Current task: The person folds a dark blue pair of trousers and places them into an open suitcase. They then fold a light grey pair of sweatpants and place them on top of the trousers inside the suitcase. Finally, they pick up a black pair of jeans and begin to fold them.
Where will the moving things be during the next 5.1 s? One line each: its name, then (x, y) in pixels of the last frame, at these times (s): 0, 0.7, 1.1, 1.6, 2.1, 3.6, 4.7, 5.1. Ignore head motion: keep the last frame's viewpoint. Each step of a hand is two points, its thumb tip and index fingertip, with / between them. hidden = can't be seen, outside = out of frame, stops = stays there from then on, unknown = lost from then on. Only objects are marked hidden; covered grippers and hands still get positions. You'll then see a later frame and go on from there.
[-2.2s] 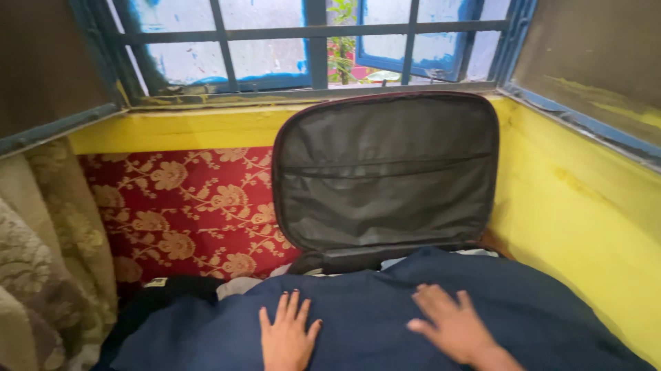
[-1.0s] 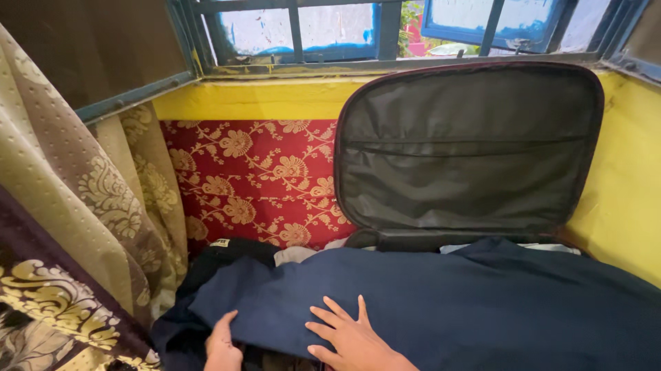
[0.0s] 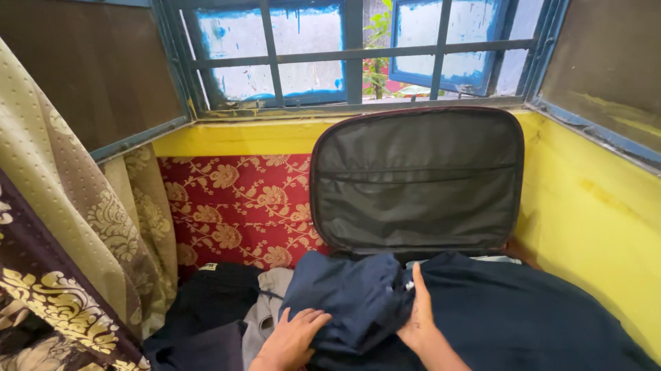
dark blue trousers: (444, 314) (449, 318) (453, 326) (463, 329) (457, 326) (508, 325) (496, 338) (491, 328)
left hand: (314, 352)/(329, 320) (344, 302)/(345, 280) (347, 298)/(336, 270) (331, 314)/(312, 283) (312, 307)/(293, 305) (411, 307)/(404, 288) (389, 325)/(365, 319) (390, 308)/(391, 310)
right hand: (416, 267)/(382, 274) (351, 316)/(358, 292) (358, 316)/(375, 283) (398, 335)/(400, 307) (377, 286)/(365, 288) (416, 307)/(416, 288) (424, 358)/(439, 316) (410, 312)/(417, 296)

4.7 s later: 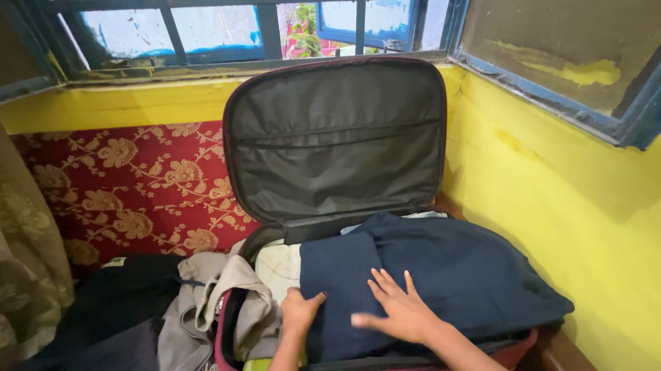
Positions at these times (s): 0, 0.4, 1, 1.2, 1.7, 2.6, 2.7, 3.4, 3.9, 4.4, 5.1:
dark blue trousers: (429, 286) (425, 279) (427, 270) (440, 272) (449, 274) (454, 282) (457, 285) (446, 280) (451, 277) (438, 269) (429, 272)
left hand: (325, 293)/(301, 292) (322, 278)/(324, 280) (324, 247)/(314, 240) (370, 225)/(362, 233) (411, 242)/(405, 228) (407, 246)/(386, 230) (405, 247)/(376, 234) (435, 277)/(405, 249) (461, 286)/(446, 258) (402, 234)/(410, 244) (421, 267)/(411, 237)
right hand: (358, 325)/(373, 279) (343, 279)/(350, 261) (346, 245)/(334, 243) (402, 225)/(370, 237) (443, 272)/(452, 241) (418, 252)/(430, 231) (421, 256)/(438, 234) (488, 272)/(507, 254) (528, 273)/(522, 285) (439, 280)/(430, 253) (468, 264)/(465, 257)

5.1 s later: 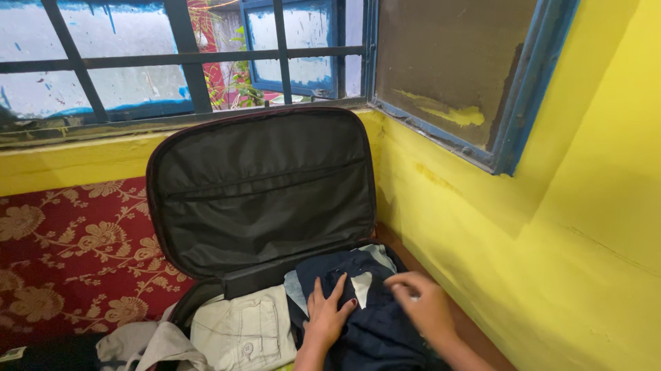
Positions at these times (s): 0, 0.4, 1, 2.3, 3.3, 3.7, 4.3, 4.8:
dark blue trousers: (362, 309) (362, 312) (320, 303) (247, 312) (242, 310) (249, 314) (245, 319) (245, 323)
left hand: (355, 305)/(344, 275) (343, 304)/(333, 278) (267, 327)/(263, 314) (198, 320)/(198, 314) (239, 296)/(230, 276) (251, 302)/(226, 285) (248, 348)/(213, 316) (201, 365)/(198, 355)
right hand: (393, 296)/(391, 289) (389, 299)/(383, 310) (331, 287)/(330, 283) (259, 345)/(255, 340) (254, 303)/(253, 280) (257, 300)/(275, 269) (251, 340)/(274, 288) (286, 354)/(287, 333)

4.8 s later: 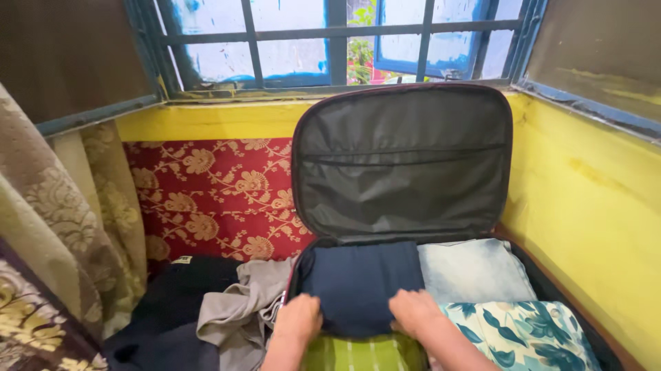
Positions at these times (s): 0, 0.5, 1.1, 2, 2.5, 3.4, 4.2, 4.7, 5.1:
dark blue trousers: (359, 286) (359, 303) stops
light grey sweatpants: (246, 309) (246, 309) (248, 309) (332, 242) (364, 264) (375, 224) (561, 4) outside (455, 144)
left hand: (317, 313)/(314, 303) (228, 323)/(225, 312) (219, 284)/(219, 285) (326, 266)/(321, 240) (312, 286)/(314, 284) (267, 193)/(274, 187) unknown
right hand: (395, 326)/(397, 307) (280, 308)/(281, 305) (271, 324)/(274, 318) (372, 202)/(384, 203) (464, 229)/(472, 243) (452, 141)/(442, 136) unknown

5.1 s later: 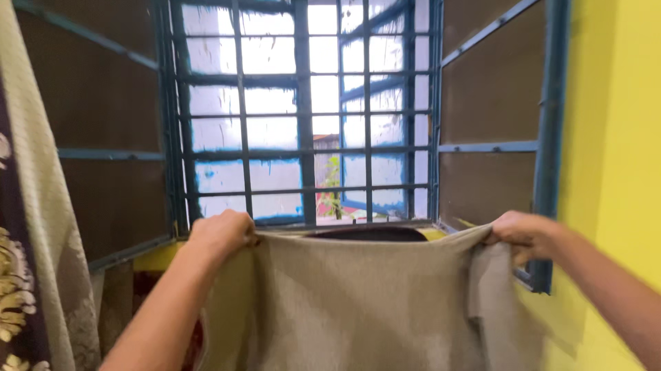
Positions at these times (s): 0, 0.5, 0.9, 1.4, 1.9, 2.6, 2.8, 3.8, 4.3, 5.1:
light grey sweatpants: (367, 304) (358, 226) (318, 353) outside outside outside outside outside outside (355, 368)
left hand: (247, 229)/(249, 228) (259, 205)/(260, 200) outside outside outside outside outside outside outside (319, 280)/(319, 277)
right hand: (492, 229)/(481, 231) (465, 197)/(450, 176) outside outside (384, 369)/(390, 368) (368, 363)/(364, 361) outside outside/(353, 367) outside outside

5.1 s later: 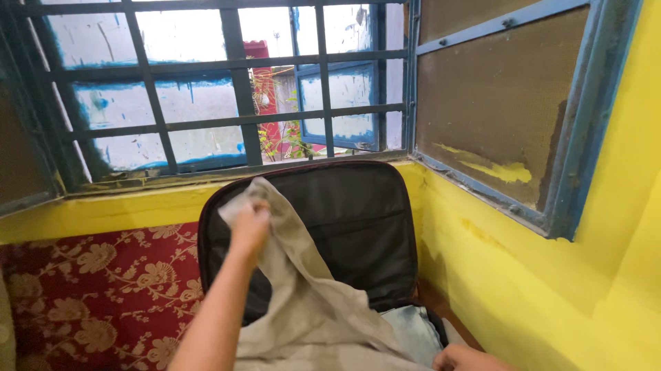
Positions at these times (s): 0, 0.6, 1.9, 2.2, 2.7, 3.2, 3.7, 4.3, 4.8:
light grey sweatpants: (315, 314) (315, 353) (306, 359) (295, 362) (302, 357) (304, 357) (314, 351) (309, 351) (307, 337)
left hand: (262, 215)/(263, 210) (306, 346)/(301, 339) outside outside outside outside outside outside outside
right hand: outside/(440, 365) (430, 363)/(431, 344) outside (409, 367)/(398, 366) (391, 298)/(392, 300) (396, 346)/(405, 347) (420, 323)/(412, 294) (412, 348)/(429, 356) (446, 297)/(443, 302)

